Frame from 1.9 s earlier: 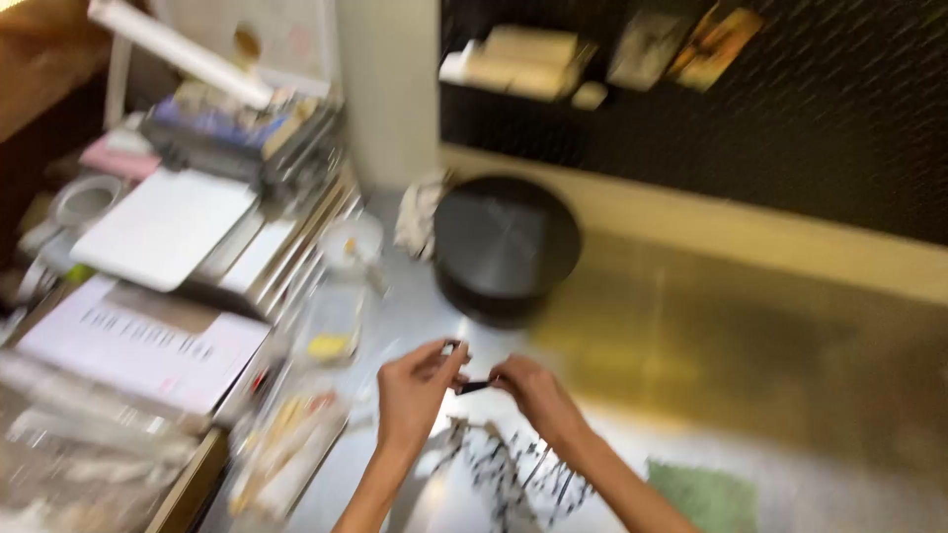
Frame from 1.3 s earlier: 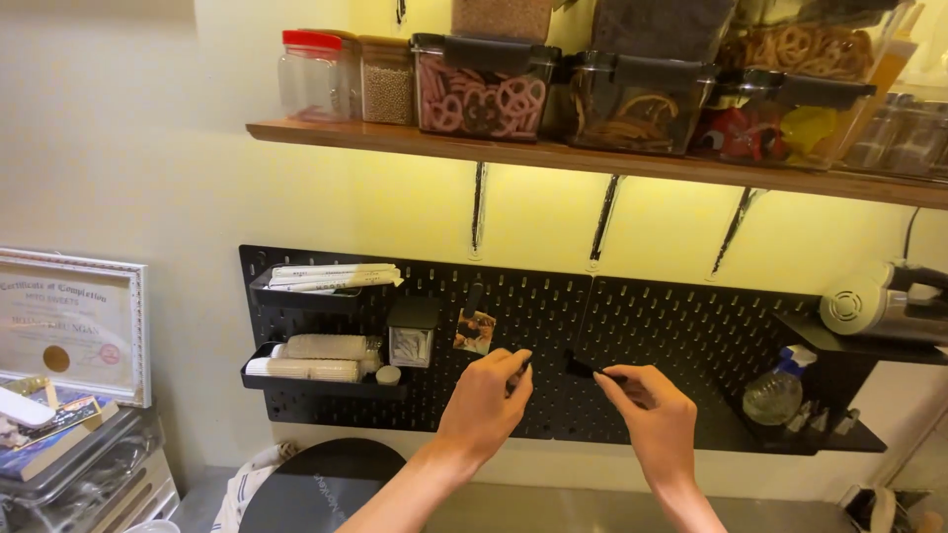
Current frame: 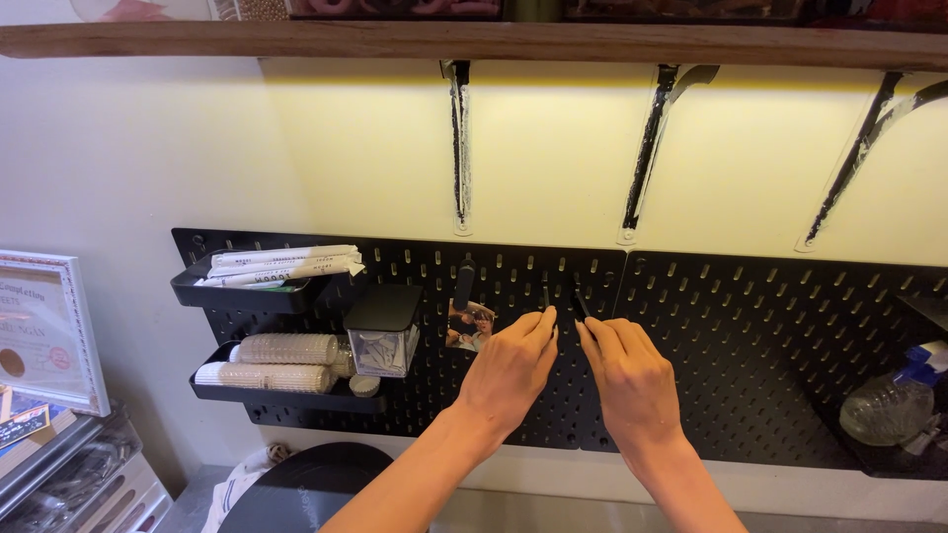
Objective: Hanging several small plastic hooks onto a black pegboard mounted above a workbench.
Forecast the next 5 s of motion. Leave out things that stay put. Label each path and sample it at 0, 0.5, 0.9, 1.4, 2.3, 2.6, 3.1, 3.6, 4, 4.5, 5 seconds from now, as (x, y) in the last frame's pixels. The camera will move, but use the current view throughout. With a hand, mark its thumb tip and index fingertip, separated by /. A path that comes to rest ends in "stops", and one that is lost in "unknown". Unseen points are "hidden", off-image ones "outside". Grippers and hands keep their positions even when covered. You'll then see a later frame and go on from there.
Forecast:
left hand: (553, 337)/(553, 306) (535, 349)/(537, 356) (539, 336)/(545, 335) (541, 341)/(546, 329) outside outside outside outside outside outside outside
right hand: (584, 331)/(589, 323) (577, 326)/(582, 324) (577, 334)/(581, 326) (576, 336)/(579, 326) outside outside outside outside outside outside outside

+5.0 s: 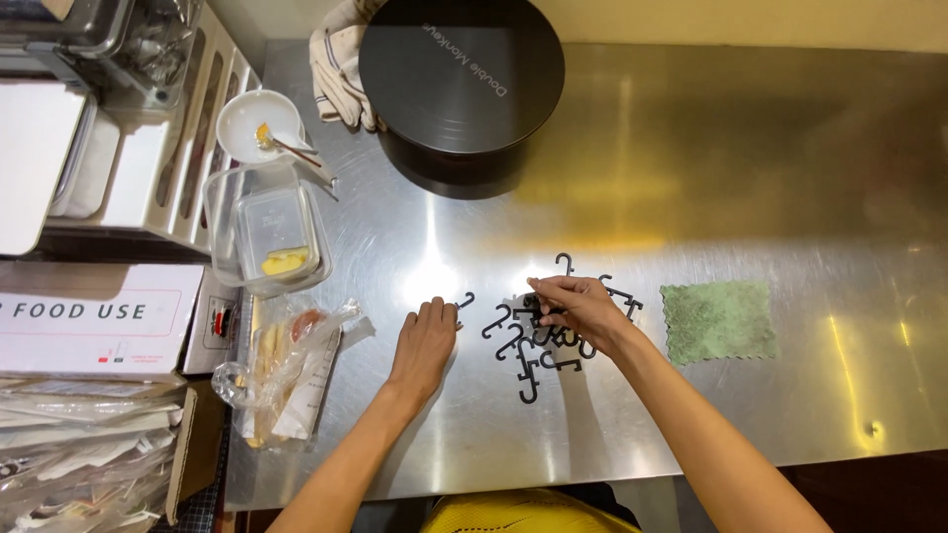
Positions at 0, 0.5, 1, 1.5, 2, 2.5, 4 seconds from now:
small black plastic hook: (464, 302) (510, 250) outside outside outside outside hidden
small black plastic hook: (533, 301) (590, 233) outside outside outside outside hidden
left hand: (450, 326)/(448, 324) (508, 271)/(509, 273) outside outside outside outside (470, 327)/(474, 319)
right hand: (531, 284)/(532, 289) (608, 230)/(602, 237) outside outside outside outside (502, 323)/(503, 315)

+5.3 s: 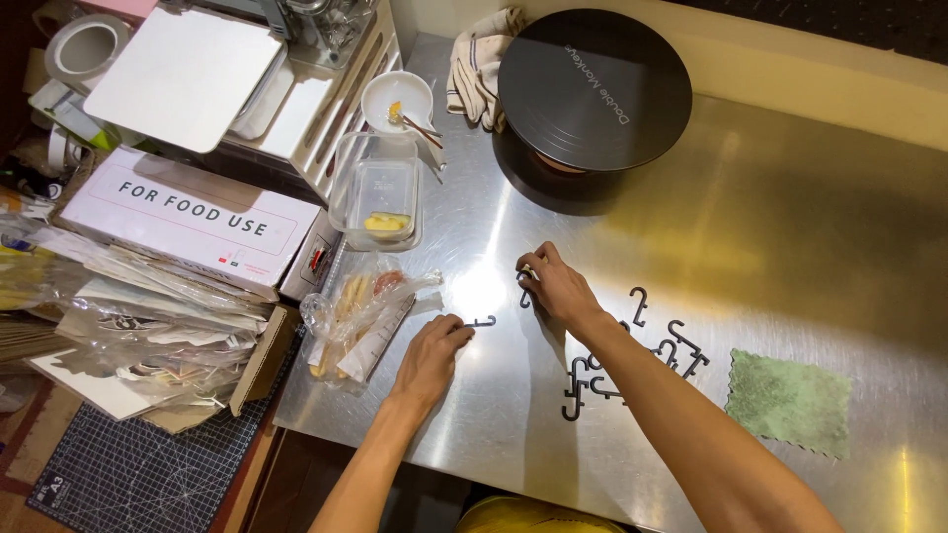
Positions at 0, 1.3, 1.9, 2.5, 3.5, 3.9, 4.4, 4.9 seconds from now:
small black plastic hook: (481, 323) (603, 243) outside outside outside outside hidden hidden
small black plastic hook: (526, 277) (646, 206) outside outside outside outside hidden hidden
left hand: (457, 340)/(472, 336) (616, 254)/(613, 264) outside outside outside outside outside (583, 327)/(581, 324)
right hand: (526, 282)/(519, 270) (665, 227)/(657, 221) outside outside outside outside outside (679, 346)/(676, 340)

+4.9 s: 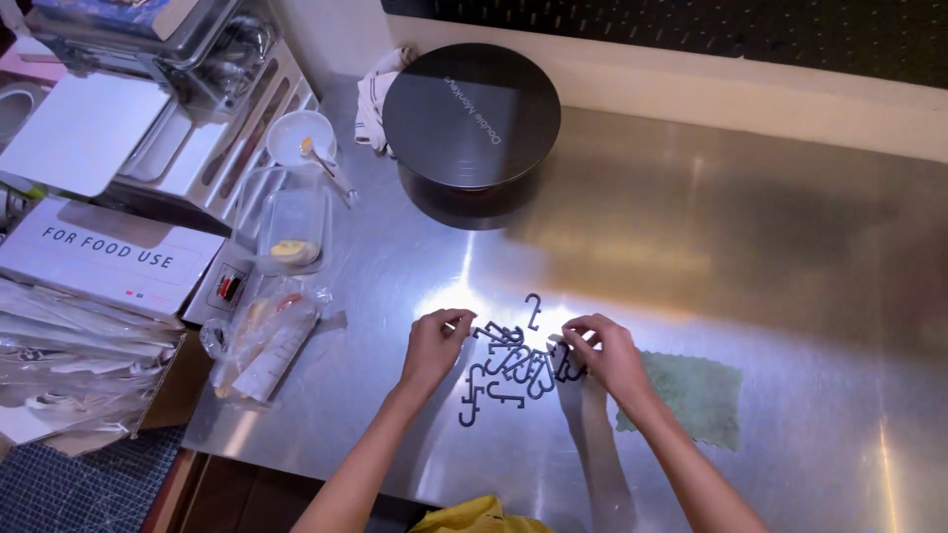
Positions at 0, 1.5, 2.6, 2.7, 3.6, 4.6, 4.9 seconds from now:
small black plastic hook: (480, 332) (450, 316) (483, 336) (484, 337) (487, 340) (883, 128) outside
small black plastic hook: hidden hidden (524, 385) (521, 381) (530, 373) outside outside
left hand: (471, 319)/(474, 317) (444, 334)/(447, 323) (479, 356)/(479, 343) (479, 358)/(478, 348) (484, 360)/(482, 351) unknown
right hand: (565, 332)/(566, 326) (491, 386)/(496, 389) (510, 408)/(521, 387) (512, 398)/(519, 382) (529, 387)/(539, 387) unknown

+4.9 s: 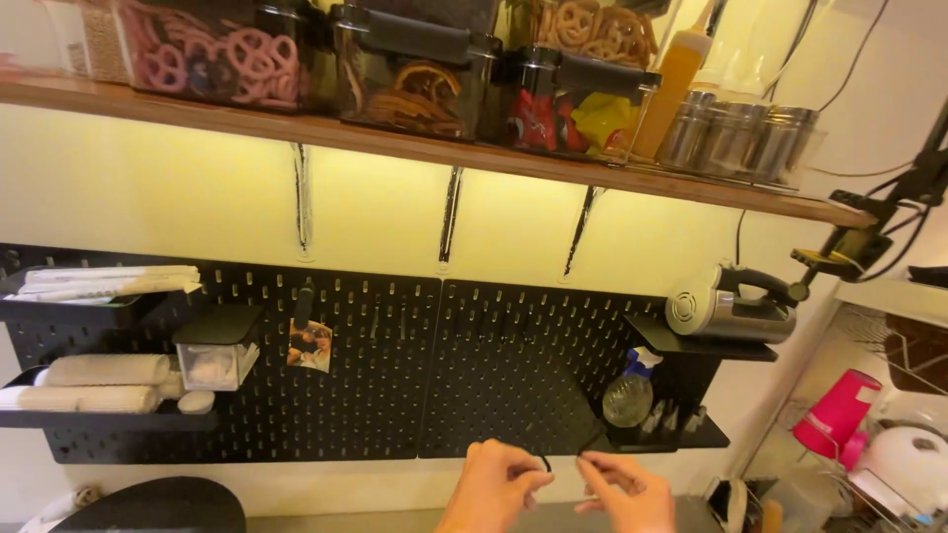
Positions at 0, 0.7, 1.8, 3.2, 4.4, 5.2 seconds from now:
small black plastic hook: (542, 462) (550, 316) hidden hidden hidden hidden
small black plastic hook: (590, 443) (567, 323) (555, 327) hidden hidden hidden
left hand: (548, 474)/(547, 492) (533, 327)/(533, 322) (529, 337)/(540, 319) (544, 354)/(550, 349) outside/(500, 527) outside
right hand: (579, 463)/(580, 458) (568, 330)/(576, 358) (562, 341)/(562, 351) (558, 349)/(555, 362) outside outside

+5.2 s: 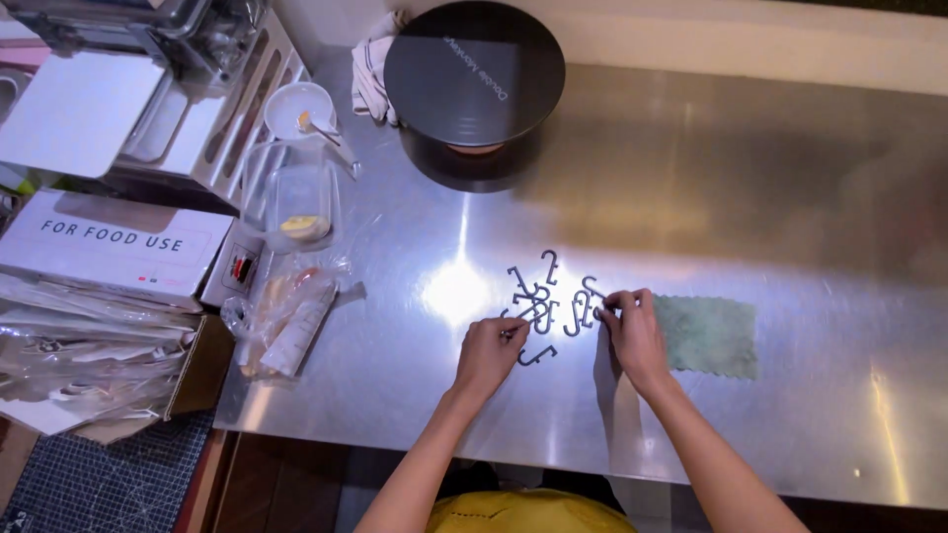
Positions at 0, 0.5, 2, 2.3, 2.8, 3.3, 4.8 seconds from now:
small black plastic hook: hidden (582, 318) hidden outside hidden hidden hidden
small black plastic hook: (595, 292) (600, 302) outside outside outside outside hidden
left hand: (525, 332)/(527, 327) (588, 328)/(586, 313) unknown
right hand: (605, 315)/(609, 307) (615, 312)/(616, 317) outside outside outside outside outside

